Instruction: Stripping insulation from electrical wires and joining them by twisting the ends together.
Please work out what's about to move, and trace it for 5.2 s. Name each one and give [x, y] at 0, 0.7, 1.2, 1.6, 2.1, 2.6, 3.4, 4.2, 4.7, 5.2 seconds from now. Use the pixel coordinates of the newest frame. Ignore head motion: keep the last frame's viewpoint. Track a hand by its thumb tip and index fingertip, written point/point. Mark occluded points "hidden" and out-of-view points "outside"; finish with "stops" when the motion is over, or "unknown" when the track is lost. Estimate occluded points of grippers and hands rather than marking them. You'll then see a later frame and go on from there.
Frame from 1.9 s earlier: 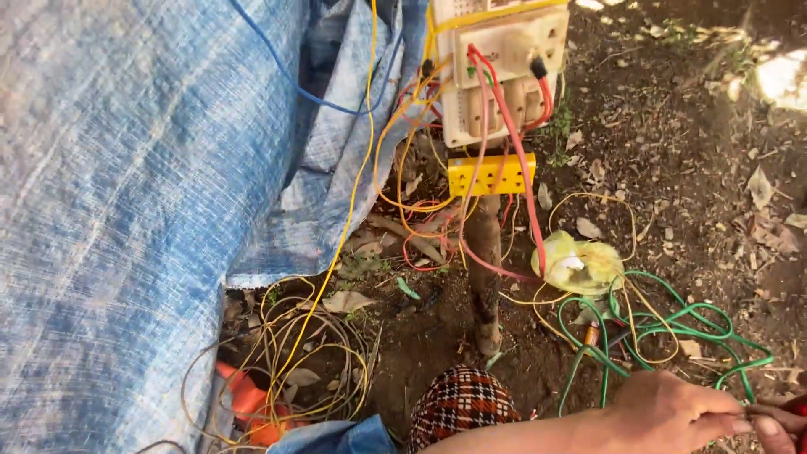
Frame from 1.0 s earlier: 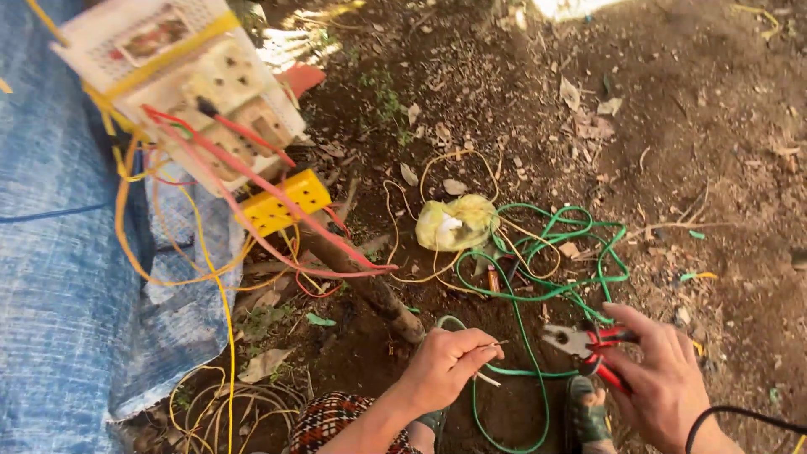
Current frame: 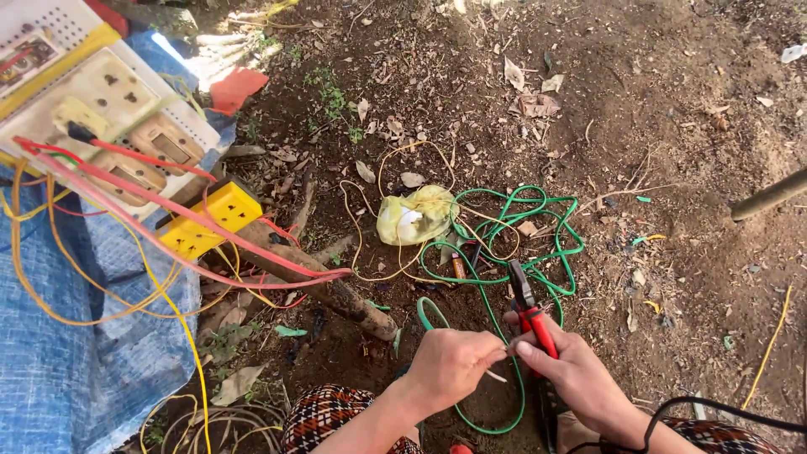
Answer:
red-handled pliers: [531, 317] [535, 342] [509, 345] [524, 314] [543, 318] [545, 324] [535, 339] [550, 345] [530, 353] [517, 333]
left hand: [496, 356]/[490, 358] [483, 336]/[483, 339] [492, 362]/[489, 363] [496, 348]/[495, 351] [470, 327]/[479, 326] [470, 327]/[479, 326] [474, 341]/[471, 346] [470, 351]/[477, 347] [492, 360]/[500, 359] [488, 354]/[493, 349]
right hand: [519, 345]/[503, 320] [522, 369]/[513, 343] [514, 362]/[513, 353] [515, 351]/[528, 364] [557, 339]/[560, 321] [572, 341]/[566, 324] [579, 354]/[559, 324] [569, 366]/[558, 343] [526, 361]/[527, 349] [514, 356]/[515, 342]

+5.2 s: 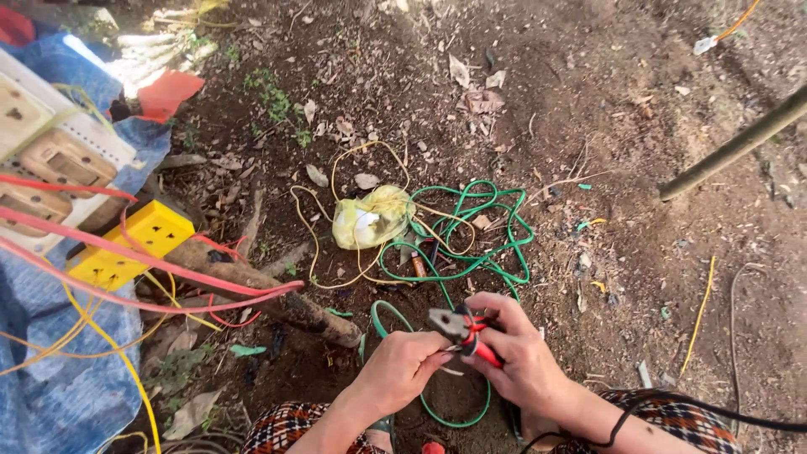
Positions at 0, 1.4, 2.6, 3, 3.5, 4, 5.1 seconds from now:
red-handled pliers: [469, 337] [485, 292] [504, 322] [497, 324] [505, 300] [488, 320] [521, 288]
long green electrical cable: [460, 267] [465, 258] [448, 275] [445, 277] [442, 280] [447, 277] [453, 276]
left hand: [441, 362]/[446, 356] [397, 313]/[403, 307] [439, 333]/[442, 333] [443, 334]/[446, 332] [456, 351]/[453, 350] [445, 342]/[447, 344] [426, 311]/[441, 309]
right hand: [468, 360]/[468, 346] [464, 328]/[456, 324] [471, 358]/[474, 325] [468, 355]/[467, 338] [473, 347]/[476, 344] [474, 336]/[477, 316] [491, 336]/[483, 321]

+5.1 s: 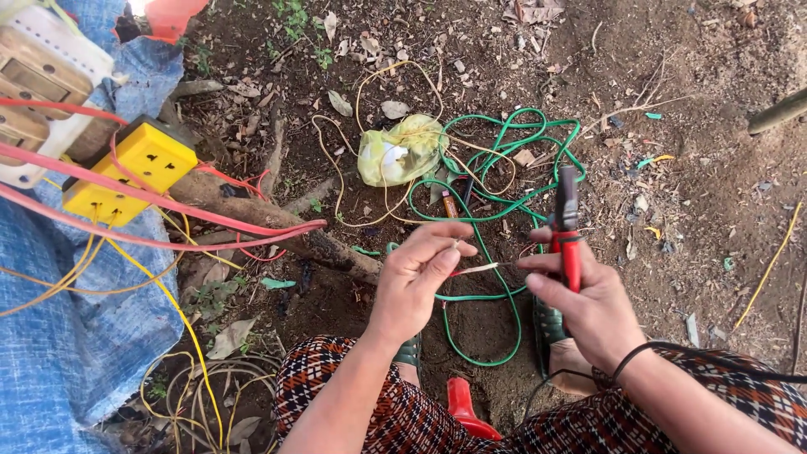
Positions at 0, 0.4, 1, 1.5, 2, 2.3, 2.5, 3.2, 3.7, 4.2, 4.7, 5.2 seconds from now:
red-handled pliers: [567, 235] [554, 232] [574, 220] [570, 227] [592, 208] [590, 205] [567, 211] [586, 219] [628, 183] [622, 184] [596, 207] [582, 212]
left hand: [458, 254]/[475, 252] [481, 262]/[496, 267] [494, 273]/[499, 269] [504, 278]/[509, 272] [493, 276]/[502, 254] [490, 270]/[497, 260] [498, 276]/[505, 267] [506, 280]/[513, 278] unknown
right hand: [527, 284]/[519, 268] [509, 280]/[507, 277] [547, 248]/[526, 238] [527, 258]/[533, 266] [534, 244]/[526, 243] [541, 237]/[530, 238] [535, 239]/[518, 252] [517, 257]/[526, 254] [572, 208]/[569, 217] [574, 211]/[568, 224] [548, 249]/[539, 242] [544, 249]/[533, 248]

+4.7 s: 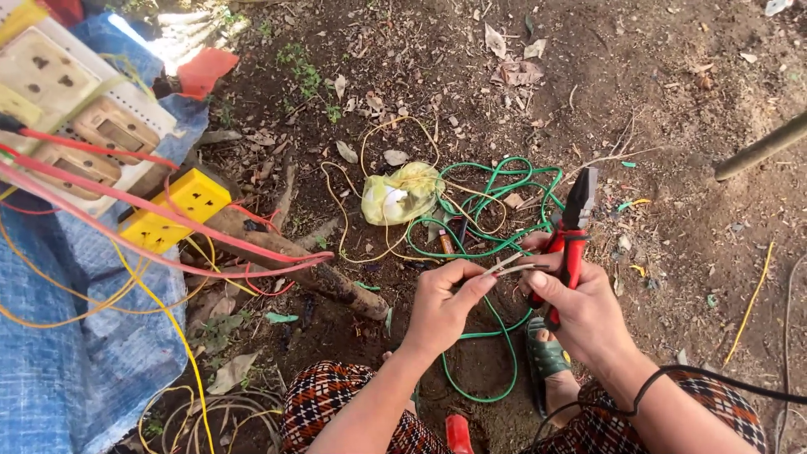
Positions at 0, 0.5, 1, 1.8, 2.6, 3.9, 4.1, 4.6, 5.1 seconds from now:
red-handled pliers: [570, 235] [558, 239] [509, 248] [504, 243] [594, 242] [579, 220] [568, 227] [520, 238] [584, 238]
long green electrical cable: [489, 250] [491, 254] [493, 257] [494, 245] [508, 270] [498, 265] [492, 270] [482, 264] [486, 259]
left hand: [494, 278]/[495, 290] [482, 274]/[484, 288] [439, 259]/[450, 263] [498, 290]/[503, 256] [498, 280]/[507, 300] [443, 253]/[456, 265] [404, 248]/[425, 264] [423, 234]/[437, 255] [417, 245]/[429, 258]
right hand: [531, 273]/[524, 267] [527, 273]/[519, 273] [485, 291]/[478, 271] [471, 302]/[475, 291] [530, 267]/[541, 260] [556, 237]/[545, 231] [537, 256]/[532, 245] [503, 287]/[498, 267] [556, 265]/[548, 251]

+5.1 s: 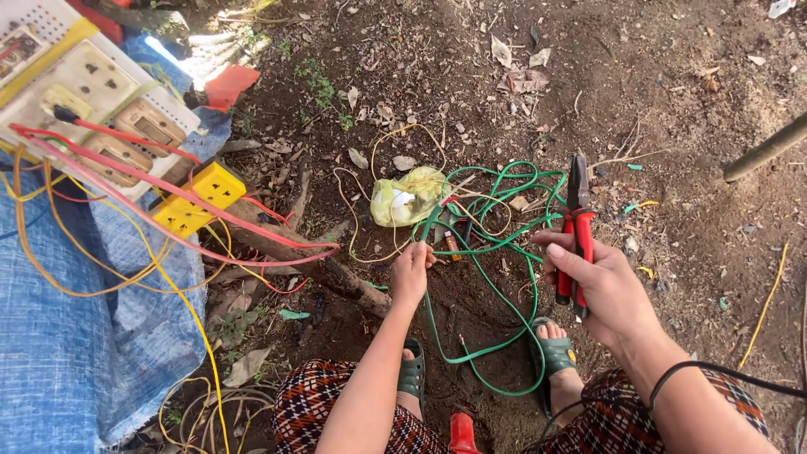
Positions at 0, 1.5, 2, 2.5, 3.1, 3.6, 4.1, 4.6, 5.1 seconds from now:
red-handled pliers: [577, 224] [614, 238] [590, 236] [480, 270] [533, 246] [519, 254] [506, 280] [507, 288] [510, 296]
long green electrical cable: [485, 250] [501, 227] [499, 229] [501, 241] [482, 226] [463, 221] stops
left hand: [422, 242]/[434, 255] [528, 418]/[515, 370] [529, 376]/[525, 380] [522, 399]/[510, 396] [492, 305]/[485, 278] [467, 288]/[482, 283] [439, 281]/[456, 286] [440, 282]/[456, 287] [450, 288]/[459, 288]
right hand: [551, 251]/[544, 239] [584, 272]/[571, 259] [568, 276]/[553, 267] [476, 307]/[467, 300] [496, 300]/[498, 258] [491, 292]/[485, 266] [497, 309]/[501, 292] [499, 315]/[502, 295] [503, 332]/[488, 303]

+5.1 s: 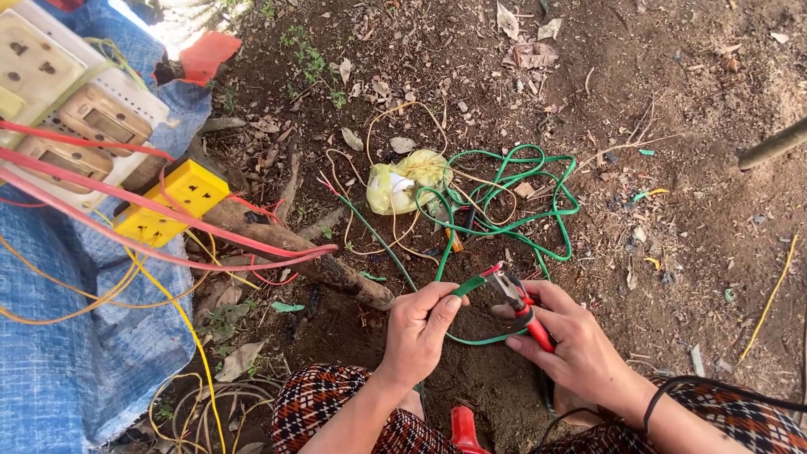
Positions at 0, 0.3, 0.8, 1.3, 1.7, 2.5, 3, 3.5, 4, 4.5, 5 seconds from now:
red-handled pliers: [522, 306] [520, 315] [524, 340] [525, 303] [534, 294] [520, 317] [494, 312] [558, 267] [573, 279] [596, 305] [604, 306]
long green electrical cable: [479, 240] [479, 240] [478, 242] [469, 245] [467, 244] [466, 245] [467, 243] [479, 248] [493, 245] [514, 239] [527, 249]
left hand: [460, 300]/[469, 300] [458, 303]/[468, 299] [461, 321]/[473, 315] [449, 289]/[463, 291] [469, 303]/[481, 289] [452, 274]/[467, 283] [440, 280]/[434, 270] [472, 374]/[488, 382] [481, 300]/[496, 300] [523, 297]/[527, 276] [530, 307]/[542, 289]
right hand: [513, 345]/[498, 313] [517, 361]/[502, 358] [552, 378]/[534, 395] [520, 350]/[505, 310] [534, 328]/[543, 307] [526, 354]/[518, 331] [488, 351]/[492, 344] [563, 291]/[566, 282] [583, 294]/[585, 269] [629, 312]/[634, 283] [666, 290]/[693, 279]

